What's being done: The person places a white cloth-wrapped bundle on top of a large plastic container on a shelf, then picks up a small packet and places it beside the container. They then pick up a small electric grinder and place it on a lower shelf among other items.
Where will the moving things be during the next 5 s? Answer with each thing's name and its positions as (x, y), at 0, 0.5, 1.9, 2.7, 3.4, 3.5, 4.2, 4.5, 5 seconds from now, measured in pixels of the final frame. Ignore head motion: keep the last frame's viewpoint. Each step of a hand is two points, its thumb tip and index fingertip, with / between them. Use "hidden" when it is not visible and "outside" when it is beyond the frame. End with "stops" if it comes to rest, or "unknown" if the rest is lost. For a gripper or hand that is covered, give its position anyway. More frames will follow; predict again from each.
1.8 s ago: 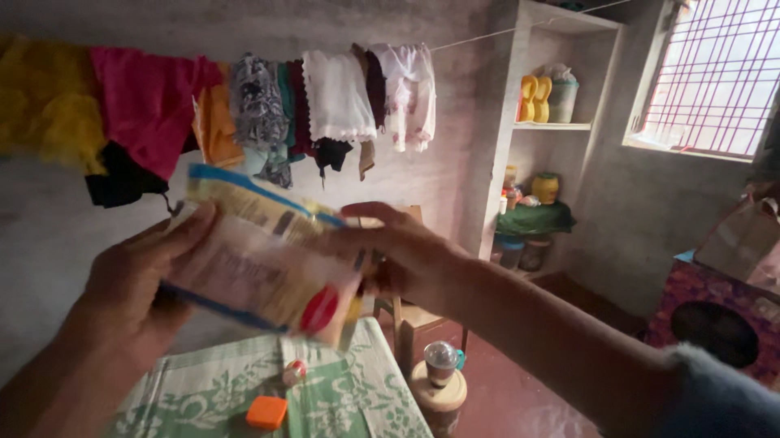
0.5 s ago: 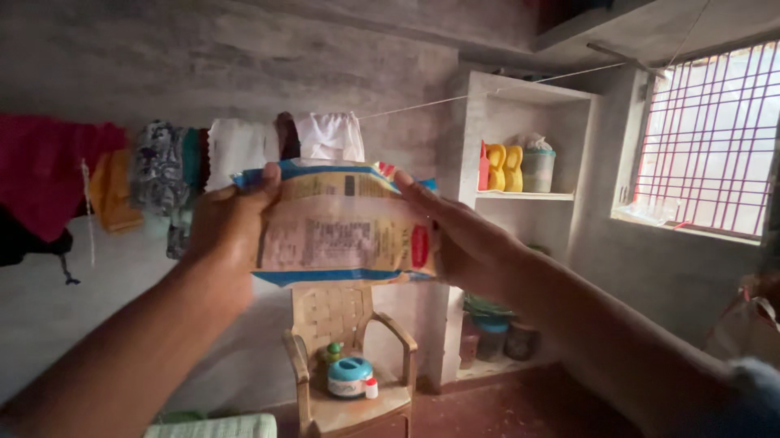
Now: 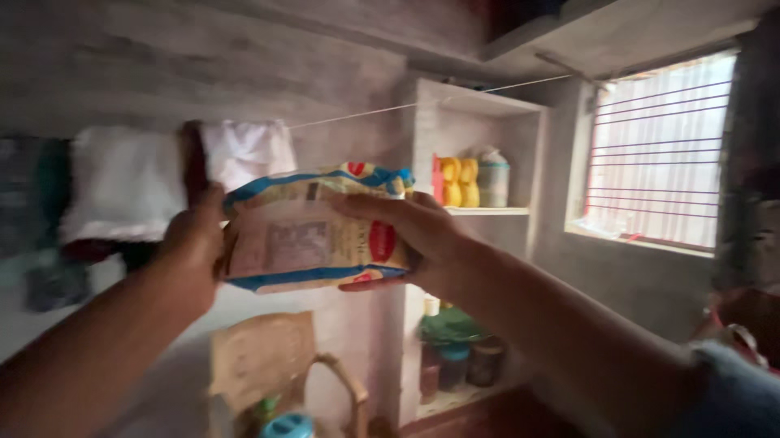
yellow and blue sooji packet: (317, 229) (435, 248) (504, 201) (521, 208) (518, 195) (512, 196) (488, 207) stops
left hand: (218, 183)/(241, 205) (395, 226)/(395, 244) (503, 188)/(505, 189) (491, 187)/(488, 193) (496, 192)/(496, 177) (502, 193)/(504, 181) (488, 192)/(491, 183) stops
right hand: (342, 203)/(342, 213) (455, 221)/(458, 227) (511, 195)/(508, 199) (526, 198)/(526, 198) (523, 193)/(528, 189) (518, 193)/(524, 189) (496, 212)/(501, 211) (496, 204)/(499, 205) (491, 208)/(493, 210)

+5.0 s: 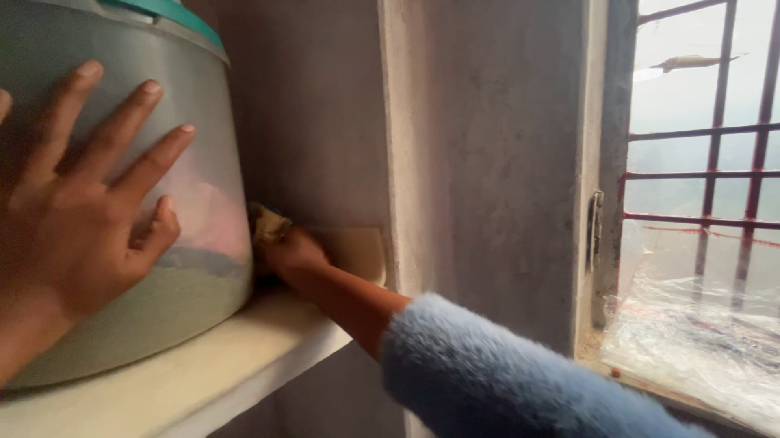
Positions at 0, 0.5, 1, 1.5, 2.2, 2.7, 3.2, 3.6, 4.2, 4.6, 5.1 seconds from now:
yellow and blue sooji packet: (267, 234) (287, 249) (295, 252) (332, 245) stops
left hand: (158, 199)/(171, 140) (159, 201)/(176, 137) (124, 210)/(132, 145) (131, 236)/(141, 157) (100, 225)/(101, 143) (47, 219)/(41, 154) (112, 231)/(114, 159) (98, 268)/(88, 198) (67, 337)/outside (55, 345)/outside (59, 343)/outside
right hand: (256, 242)/(270, 242) (289, 250)/(326, 234) (325, 258)/(340, 205) (245, 229)/(238, 167) (246, 290)/(244, 272) (225, 290)/(218, 282) (246, 285)/(241, 281) (259, 285)/(262, 281) (272, 281)/(272, 281) (276, 271)/(269, 274) outside/(77, 423)

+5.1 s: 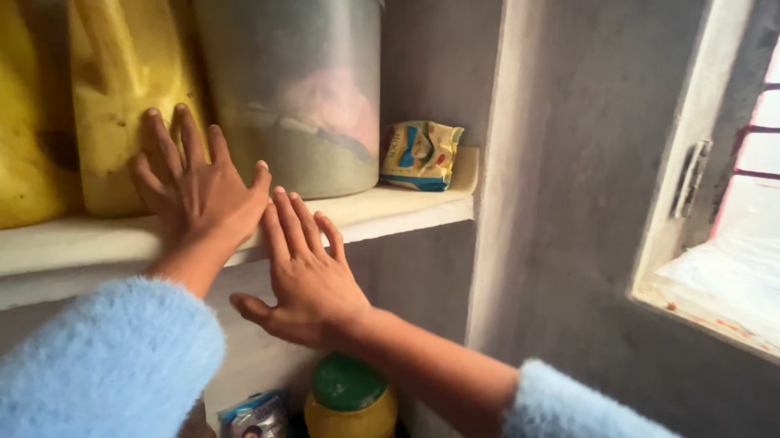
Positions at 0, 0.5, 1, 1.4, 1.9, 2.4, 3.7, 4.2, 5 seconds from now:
left hand: (260, 167)/(207, 122) (313, 214)/(267, 177) outside outside unknown
right hand: (236, 301)/(276, 199) (298, 305)/(303, 207) (251, 308)/(232, 223) outside unknown

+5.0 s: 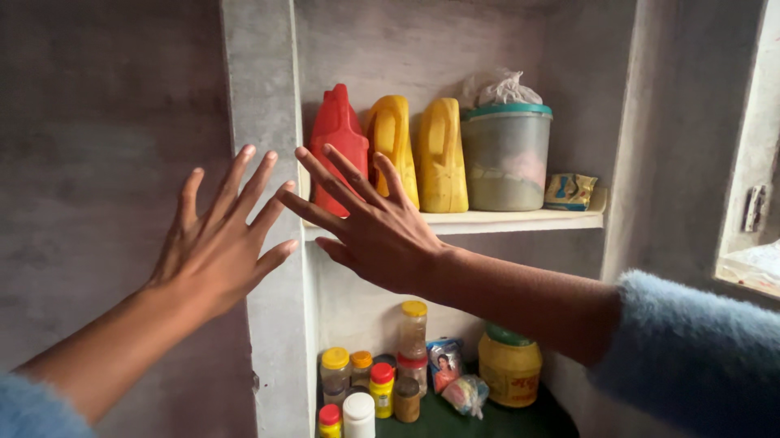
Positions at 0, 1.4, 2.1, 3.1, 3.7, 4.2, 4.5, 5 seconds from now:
left hand: (294, 244)/(289, 179) (220, 272)/(216, 186) outside outside unknown
right hand: (318, 248)/(279, 188) (252, 258)/(224, 171) outside outside unknown

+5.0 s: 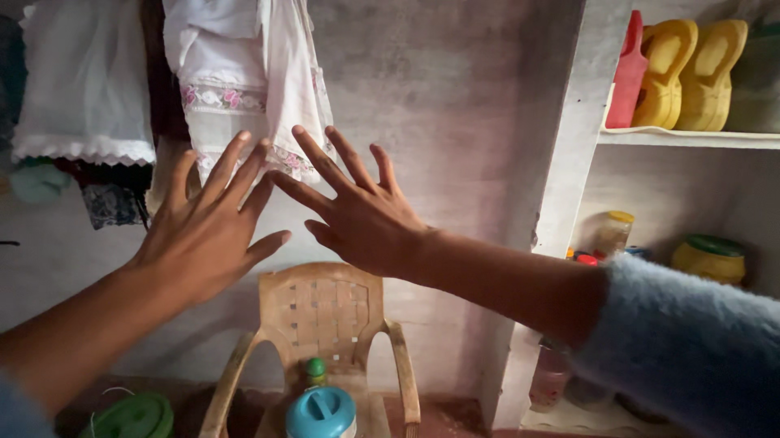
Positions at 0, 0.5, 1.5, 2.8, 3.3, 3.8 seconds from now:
left hand: (288, 235)/(273, 164) (284, 230)/(266, 165) (99, 293)/(98, 204) outside unknown
right hand: (311, 230)/(271, 173) (320, 223)/(287, 171) (174, 274)/(126, 214) unknown

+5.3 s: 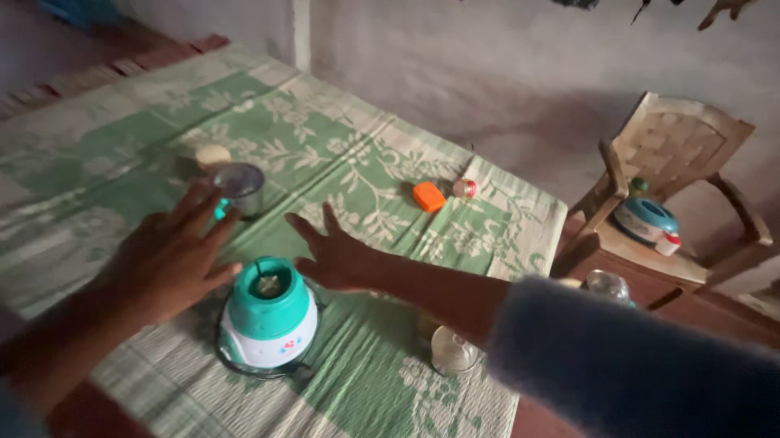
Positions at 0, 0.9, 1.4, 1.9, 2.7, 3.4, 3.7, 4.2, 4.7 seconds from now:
teal and white electric grinder base: (268, 316) (279, 339) (315, 307) (507, 234) outside outside outside outside outside
left hand: (237, 273)/(235, 211) (255, 304)/(257, 313) (300, 280)/(302, 268) (517, 185)/(498, 187) outside outside outside outside outside
right hand: (293, 266)/(290, 209) (303, 289)/(312, 277) (337, 274)/(341, 261) (570, 185)/(566, 189) outside outside outside outside outside

